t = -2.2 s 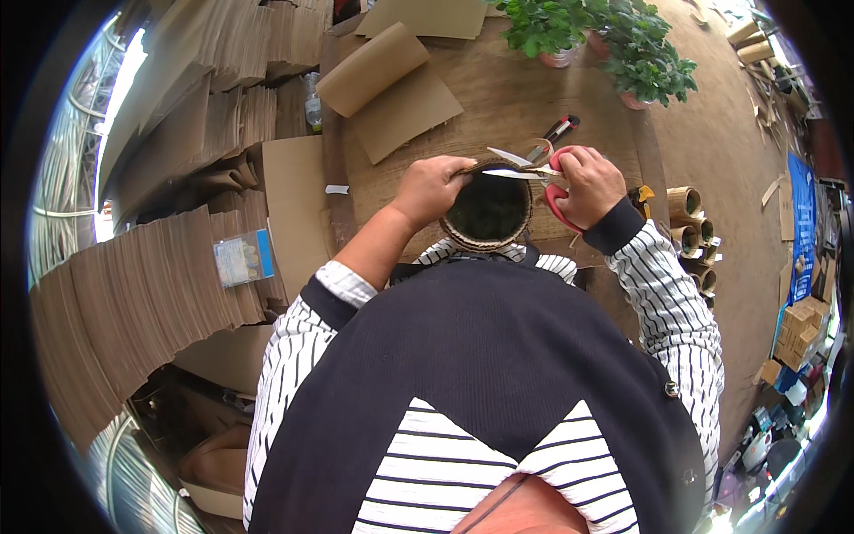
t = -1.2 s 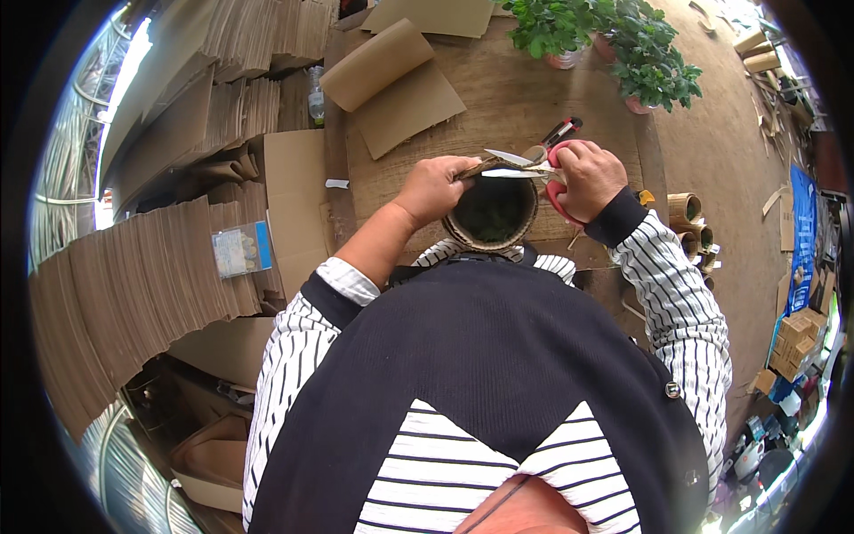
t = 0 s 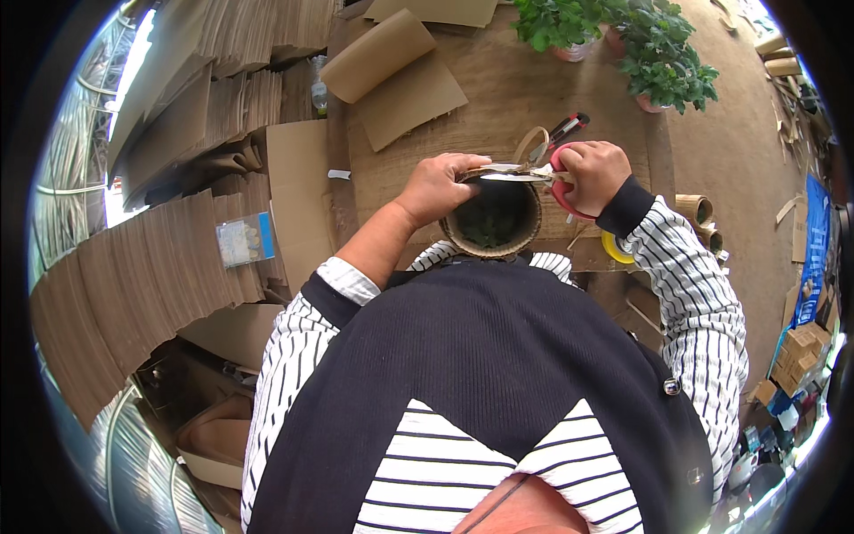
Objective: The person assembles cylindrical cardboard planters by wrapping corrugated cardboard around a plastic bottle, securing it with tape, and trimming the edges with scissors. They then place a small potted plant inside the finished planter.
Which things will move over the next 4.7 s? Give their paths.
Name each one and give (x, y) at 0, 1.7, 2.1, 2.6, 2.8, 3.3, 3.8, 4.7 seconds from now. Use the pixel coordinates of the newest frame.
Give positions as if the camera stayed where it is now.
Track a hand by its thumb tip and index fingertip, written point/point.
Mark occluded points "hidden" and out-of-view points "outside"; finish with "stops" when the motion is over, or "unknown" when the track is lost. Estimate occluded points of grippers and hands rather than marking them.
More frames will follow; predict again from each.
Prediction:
cardboard tube with plant inside: (491, 214) (483, 158) stops
red-handled scissors: (544, 175) (621, 169) (643, 208) (627, 132) (641, 144) stops
thin cardboard strip: (531, 143) (586, 171) (575, 203) (518, 116) (498, 103) (527, 112) (557, 293) (607, 255)
small gray backing paper: hidden (614, 156) (614, 156) (614, 156) (614, 156) (572, 172) (586, 293) (569, 208)
left hand: (470, 189)/(483, 162) (554, 210)/(572, 145) (557, 200)/(569, 192) (528, 80)/(544, 91) (512, 73)/(536, 79) (546, 100)/(574, 112) (477, 202)/(493, 184) (416, 293)/(422, 282)
right hand: (562, 180)/(565, 167) (619, 202)/(592, 184) (648, 236)/(615, 214) (623, 142)/(633, 138) (603, 157)/(615, 154) (593, 173)/(582, 165) (565, 291)/(566, 289) (577, 220)/(576, 218)

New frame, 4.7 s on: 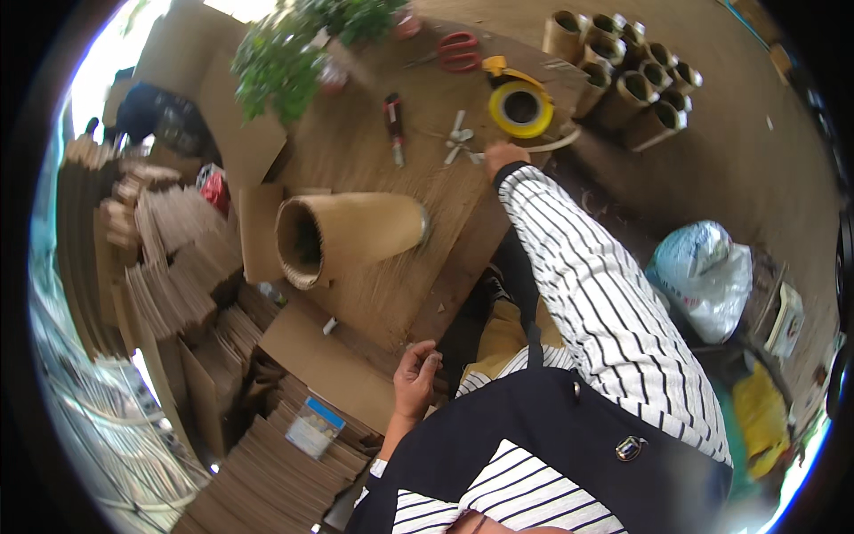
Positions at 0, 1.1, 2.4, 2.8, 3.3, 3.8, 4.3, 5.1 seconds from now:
white adhesive label: (330, 326) (330, 326) (330, 326) (342, 322) (250, 362) (243, 369) (257, 303) (300, 169)
left hand: (431, 355)/(429, 341) (572, 295)/(581, 281) (368, 324)/(362, 321) (351, 316)/(350, 311) (292, 328)/(295, 309) (266, 329)/(288, 315) (274, 262)/(299, 265) (307, 234)/(286, 209)
right hand: (491, 157)/(490, 156) (558, 360)/(559, 357) (513, 206)/(506, 188) (283, 184)/(273, 151) (276, 326)/(261, 313) (278, 325)/(260, 311) (325, 261)/(301, 254) (312, 144)/(310, 127)

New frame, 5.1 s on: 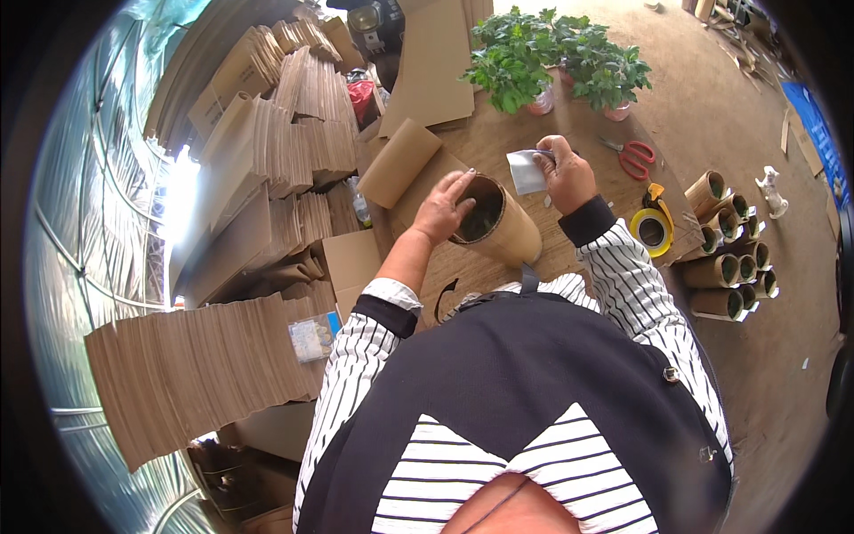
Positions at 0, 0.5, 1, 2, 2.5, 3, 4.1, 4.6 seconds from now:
cardboard tube with plant inside: (494, 220) (500, 247) (501, 252) (496, 246) (491, 243) (564, 257) (716, 277) (710, 280)
white adhesive label: (528, 171) (507, 187) (494, 216) (501, 197) (505, 197) (632, 219) (734, 286) (734, 286)
left hand: (470, 203)/(471, 175) (486, 238)/(499, 227) (493, 236)/(503, 225) (493, 227)/(495, 207) (490, 227)/(490, 205) (488, 220)/(491, 203) (559, 304)/(547, 273) (570, 298)/(556, 281)
right hand: (538, 157)/(544, 146) (517, 200)/(515, 171) (499, 216)/(473, 191) (521, 206)/(527, 200) (522, 215)/(532, 207) (568, 275)/(580, 275) (689, 298)/(688, 300) (651, 332)/(652, 328)

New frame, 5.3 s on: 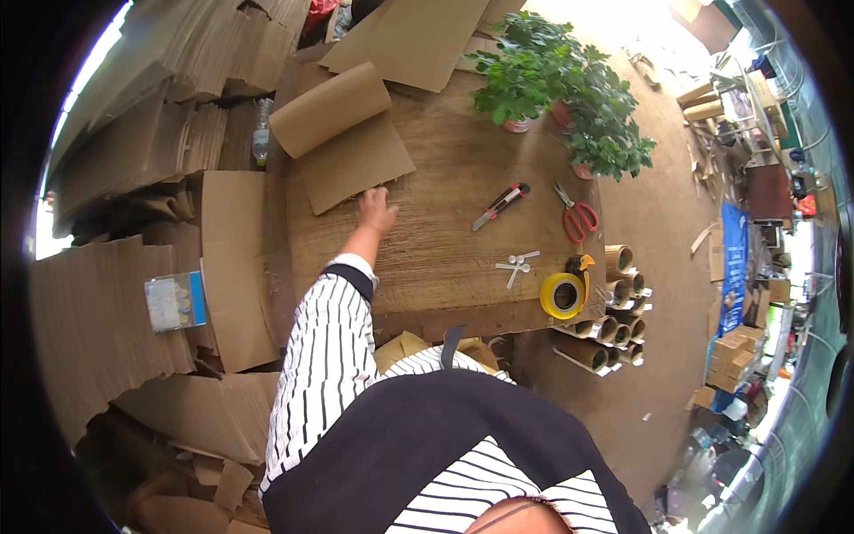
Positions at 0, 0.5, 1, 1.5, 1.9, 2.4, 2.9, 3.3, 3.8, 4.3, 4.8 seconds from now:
curled corrugated cardboard sheet: (342, 136) (348, 152) (346, 213) (334, 195) (337, 199) (347, 211) (342, 210) (342, 210) (342, 210) (342, 210) (349, 215)
leafy plant in plastic-wrapped pot: (606, 140) (606, 140) (606, 140) (594, 153) (570, 159) (474, 215) (373, 264) (374, 259) (376, 257) (362, 252) (366, 262)
small blue-white paper tag: hidden hidden hidden hidden hidden hidden hidden (414, 266) (411, 242) (427, 154) (427, 154)
left hand: (395, 209)/(383, 190) (382, 235)/(366, 200) (384, 273)/(350, 237) (381, 279)/(341, 242) (391, 278)/(362, 247) (416, 288)/(407, 269) (425, 298)/(423, 287) (399, 265)/(400, 264) (401, 244)/(403, 239) (404, 301)/(405, 298) (408, 266)/(412, 263)
right hand: (521, 414)/(520, 412) (505, 355)/(509, 348) (583, 195)/(581, 192) (582, 172)/(584, 165) (574, 177)/(581, 168) (490, 242)/(474, 261) (424, 254)/(437, 256) (416, 262)/(439, 246) (412, 264)/(433, 247) (409, 230)/(413, 224) (417, 235)/(421, 205)

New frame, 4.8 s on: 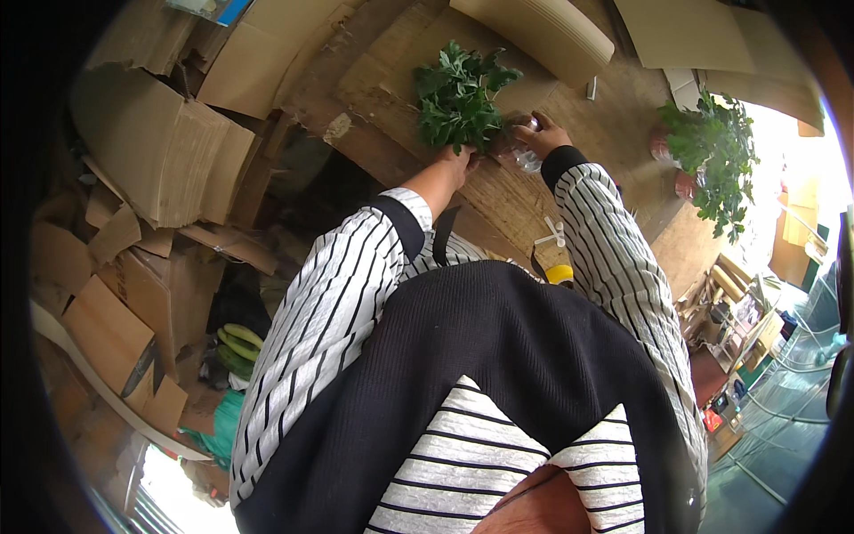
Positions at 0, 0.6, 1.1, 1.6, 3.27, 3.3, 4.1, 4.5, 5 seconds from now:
curled corrugated cardboard sheet: (510, 60) (498, 80) (514, 74) (547, 77) (567, 57) (573, 55) (616, 68) (618, 75) (610, 85)
leafy plant in plastic-wrapped pot: (475, 109) (463, 133) (462, 124) (462, 121) (495, 121) (505, 123) (509, 107) (510, 110) (509, 115)
left hand: (470, 142)/(476, 144) (461, 175)/(463, 171) (470, 179)/(473, 175) (450, 183)/(467, 169) (520, 100)/(526, 88) (516, 112)/(528, 100) (489, 142)/(504, 133) (495, 139)/(494, 140) (496, 142)/(506, 141)
right hand: (515, 132)/(536, 114) (500, 152)/(506, 145) (482, 185)/(524, 136) (481, 178)/(517, 130) (501, 160)/(517, 126) (503, 160)/(514, 129) (511, 167)/(531, 118) (512, 170)/(528, 122) (508, 176)/(518, 137)

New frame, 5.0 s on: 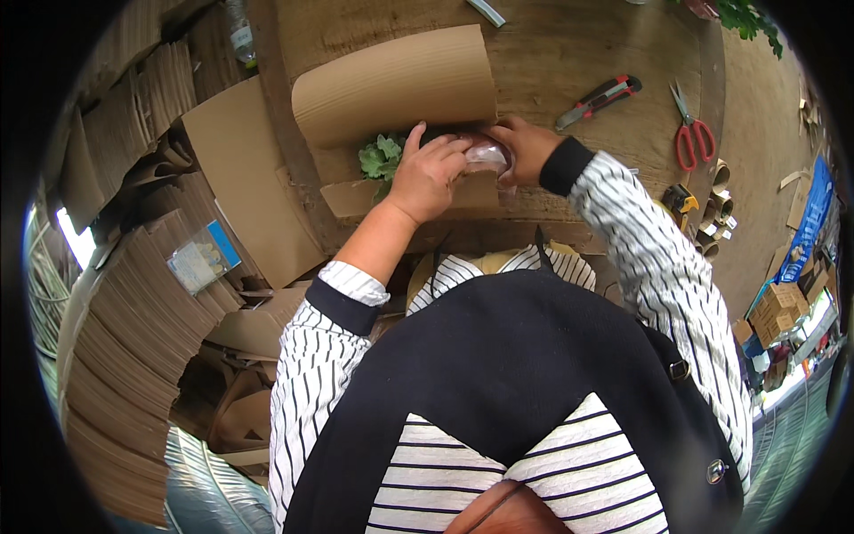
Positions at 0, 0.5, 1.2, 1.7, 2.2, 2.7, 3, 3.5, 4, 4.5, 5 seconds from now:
curled corrugated cardboard sheet: (398, 120) (397, 109) (402, 92) (400, 97) (402, 94) (395, 65) (393, 68) (390, 68) (400, 60) (394, 43) (404, 87)
leafy plant in plastic-wrapped pot: (434, 154) (439, 130) (442, 106) (421, 110) (420, 108) (381, 83) (387, 82) (418, 79) (450, 77) (482, 78) (498, 146)
left hand: (458, 171)/(465, 162) (439, 140)/(438, 126) (430, 114)/(449, 93) (396, 127)/(413, 116) (386, 115)/(392, 122) (437, 138)/(443, 82) (455, 148)/(462, 86) (424, 105)/(419, 93) (423, 80)/(418, 83) (443, 111)/(450, 52) (456, 173)/(459, 104)
right hand: (504, 178)/(483, 130) (484, 175)/(469, 143) (496, 163)/(473, 113) (499, 171)/(477, 111) (498, 165)/(476, 100) (494, 147)/(479, 86) (491, 137)/(470, 88) (492, 143)/(464, 89) (488, 135)/(466, 67) (470, 105)/(482, 38) (483, 183)/(506, 123)

